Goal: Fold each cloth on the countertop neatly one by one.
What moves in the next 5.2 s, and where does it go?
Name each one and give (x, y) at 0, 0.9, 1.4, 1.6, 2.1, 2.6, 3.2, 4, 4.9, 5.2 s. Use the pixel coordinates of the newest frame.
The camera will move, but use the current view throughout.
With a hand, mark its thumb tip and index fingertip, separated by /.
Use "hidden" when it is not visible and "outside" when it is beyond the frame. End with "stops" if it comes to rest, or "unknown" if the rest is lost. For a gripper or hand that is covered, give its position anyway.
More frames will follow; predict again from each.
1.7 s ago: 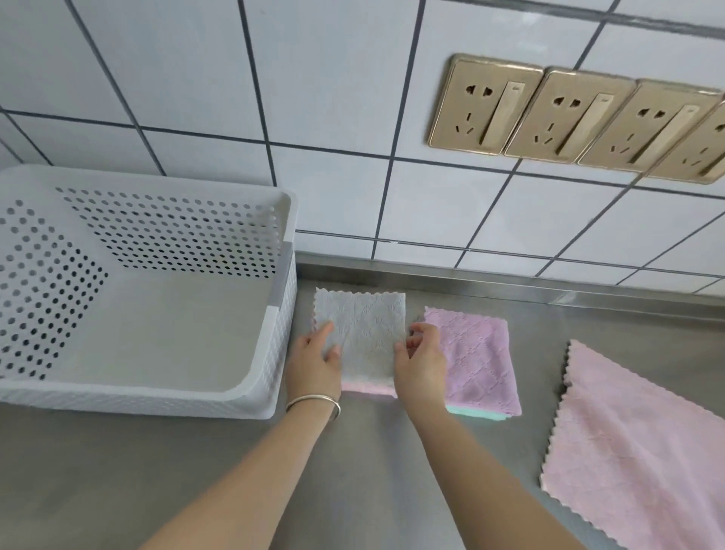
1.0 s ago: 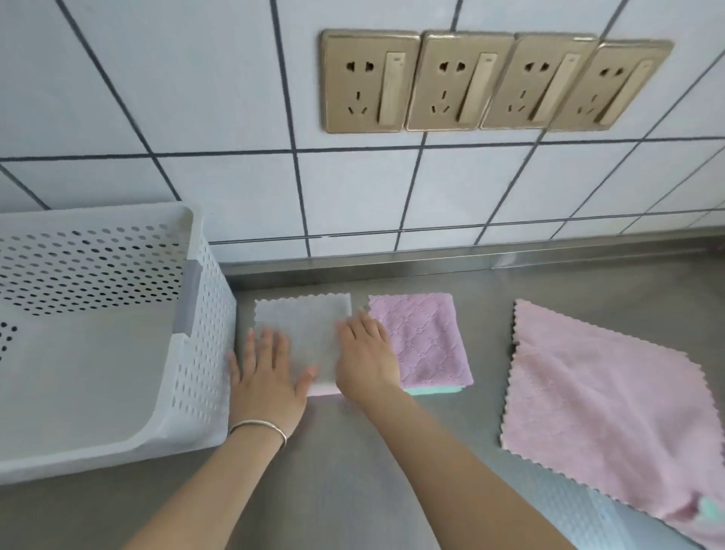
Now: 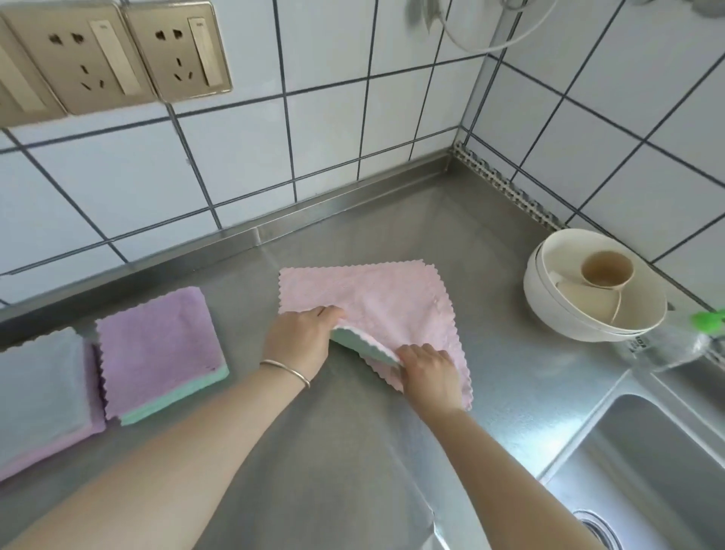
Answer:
green and pink cloth: (374, 312) (138, 361) outside outside outside outside outside outside outside outside
left hand: (307, 339)/(332, 328) outside unknown
right hand: (408, 393)/(406, 379) (286, 214)/(311, 228) (114, 502)/(110, 507) outside outside (216, 494)/(230, 516) (209, 477)/(224, 486) outside outside outside

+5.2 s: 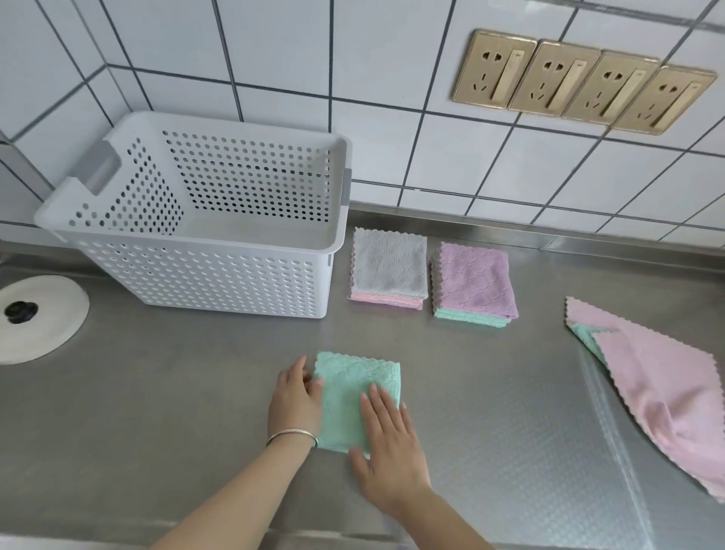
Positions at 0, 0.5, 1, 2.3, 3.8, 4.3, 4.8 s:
green and pink cloth: (353, 399) (353, 400) (357, 404) (391, 261) stops
green and pink cloth: (659, 386) (659, 386) (659, 386) (659, 386) (584, 393) (440, 339) (390, 370)
left hand: (316, 378)/(304, 356) (344, 417)/(331, 378) (327, 398)/(309, 399) (384, 268)/(365, 260) (608, 375)/(594, 363) (373, 318)/(359, 305) (303, 406)/(319, 403)
right hand: (355, 451)/(367, 403) (354, 419)/(373, 382) (392, 419)/(402, 389) (402, 270)/(405, 258) (630, 326)/(643, 337) (603, 272)/(596, 285) (520, 407)/(519, 411)

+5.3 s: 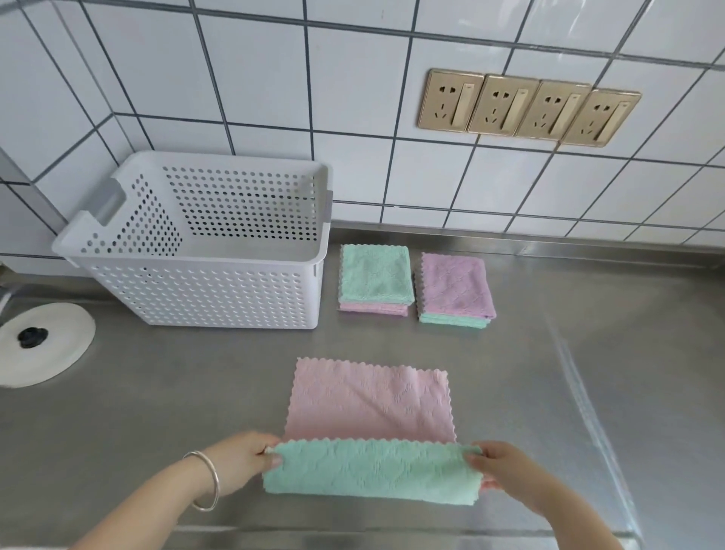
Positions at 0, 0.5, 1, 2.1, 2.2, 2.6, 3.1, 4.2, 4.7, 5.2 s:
green and pink cloth: (372, 437) (370, 409) (370, 407) (373, 407) (372, 407) (364, 410) (350, 399) (325, 406) (331, 407) (337, 404)
left hand: (282, 455)/(268, 467) (294, 365)/(292, 369) (297, 359)/(287, 364) (361, 421)/(354, 395) (366, 421)/(357, 397) (407, 440)/(406, 414) (409, 363)/(411, 382) (303, 391)/(277, 362) (329, 426)/(319, 391) (307, 397)/(294, 404)
right hand: (468, 464)/(462, 474) (452, 384)/(455, 399) (446, 374)/(447, 382) (461, 401)/(464, 425) (465, 404)/(463, 425) (433, 399)/(441, 404) (414, 388)/(416, 380) (328, 455)/(341, 411) (340, 407)/(350, 385) (377, 402)/(388, 372)

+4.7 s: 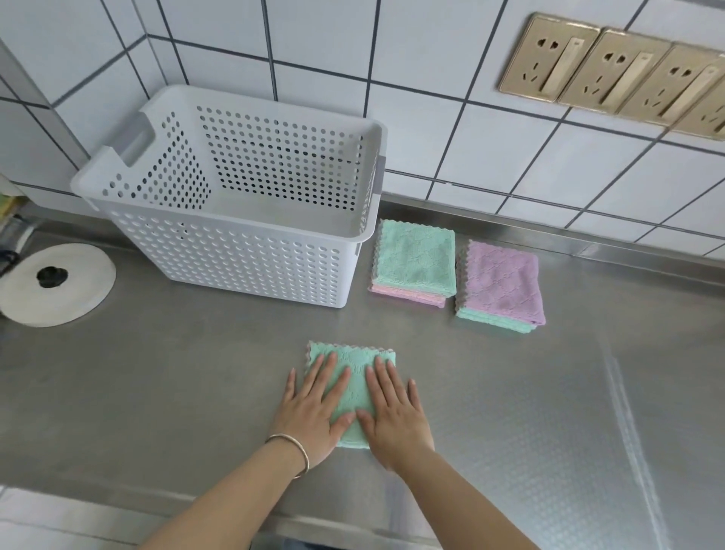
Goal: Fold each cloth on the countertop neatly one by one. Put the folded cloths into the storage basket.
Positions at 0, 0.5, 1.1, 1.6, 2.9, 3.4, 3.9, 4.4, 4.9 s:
green and pink cloth: (351, 394) (359, 392) (514, 251) (510, 279) (542, 216) (277, 100) (230, 192) (238, 204) (237, 199)
folded purple and green cloth stack: (501, 285) (501, 285) (501, 285) (501, 285) (540, 274) (353, 252) (224, 236) (230, 244) (230, 230)
left hand: (347, 414)/(340, 374) (328, 381)/(312, 385) (487, 234)/(469, 239) (486, 265)/(471, 267) (509, 176)/(474, 198) (234, 75)/(237, 93) (201, 198)/(201, 196) (209, 188)/(211, 180) (222, 214)/(233, 176)
right hand: (361, 397)/(373, 374) (402, 398)/(417, 366) (551, 260)/(560, 234) (543, 290)/(548, 273) (580, 195)/(557, 220) (311, 90)/(306, 116) (257, 197)/(262, 215) (255, 207)/(267, 226) (250, 212)/(275, 215)

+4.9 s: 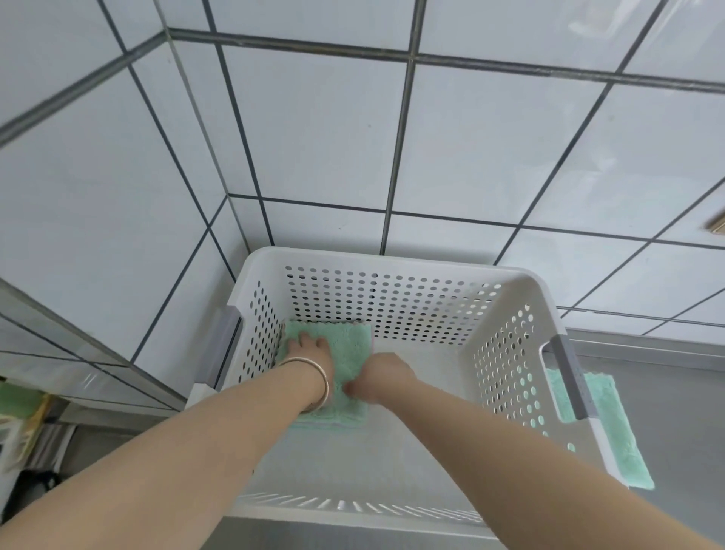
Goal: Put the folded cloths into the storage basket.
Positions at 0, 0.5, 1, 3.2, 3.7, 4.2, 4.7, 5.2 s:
green and pink cloth: (614, 429) (614, 429) (614, 429) (430, 354) (427, 379) (414, 381) (426, 391) (426, 391)
green and pink cloth: (334, 369) (325, 382) stops
folded grey and pink cloth stack: hidden hidden hidden (430, 418) (420, 431) (412, 435) (423, 441) (423, 441)
left hand: (314, 386)/(317, 326) (338, 373)/(326, 336) outside (388, 335)/(370, 343) (376, 381)/(379, 390) (362, 363)/(349, 333) (368, 421)/(364, 343) (381, 334)/(362, 299)
right hand: (350, 382)/(374, 372) (361, 360)/(363, 340) (717, 366)/(689, 345) (473, 351)/(460, 352) (463, 392)/(470, 402) (444, 390)/(442, 390) (380, 414)/(387, 342) (390, 318)/(392, 297)

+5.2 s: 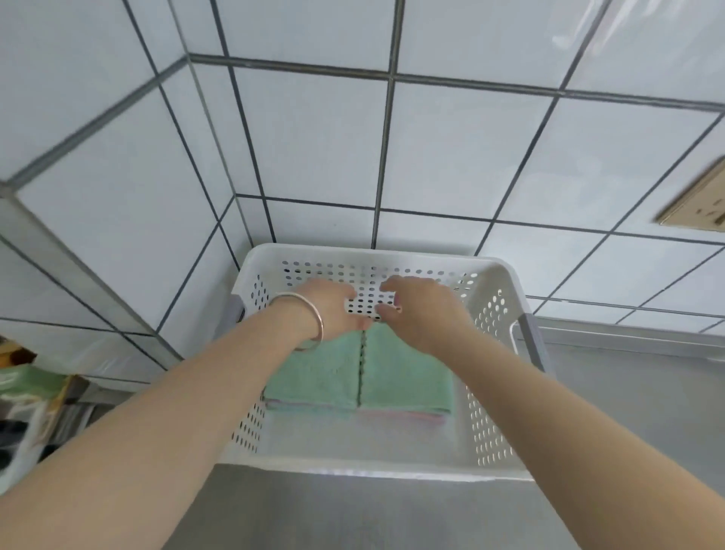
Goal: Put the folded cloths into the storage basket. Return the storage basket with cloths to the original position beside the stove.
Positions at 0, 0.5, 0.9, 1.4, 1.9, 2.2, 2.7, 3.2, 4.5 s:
white perforated storage basket: (374, 365) (370, 367) (410, 392) outside hidden hidden hidden hidden hidden
left hand: (371, 317)/(355, 288) (255, 327)/(235, 326) (256, 333)/(258, 337) (345, 399)/(356, 415) unknown
right hand: (379, 302)/(381, 285) (517, 335)/(515, 326) (596, 362)/(600, 365) outside unknown

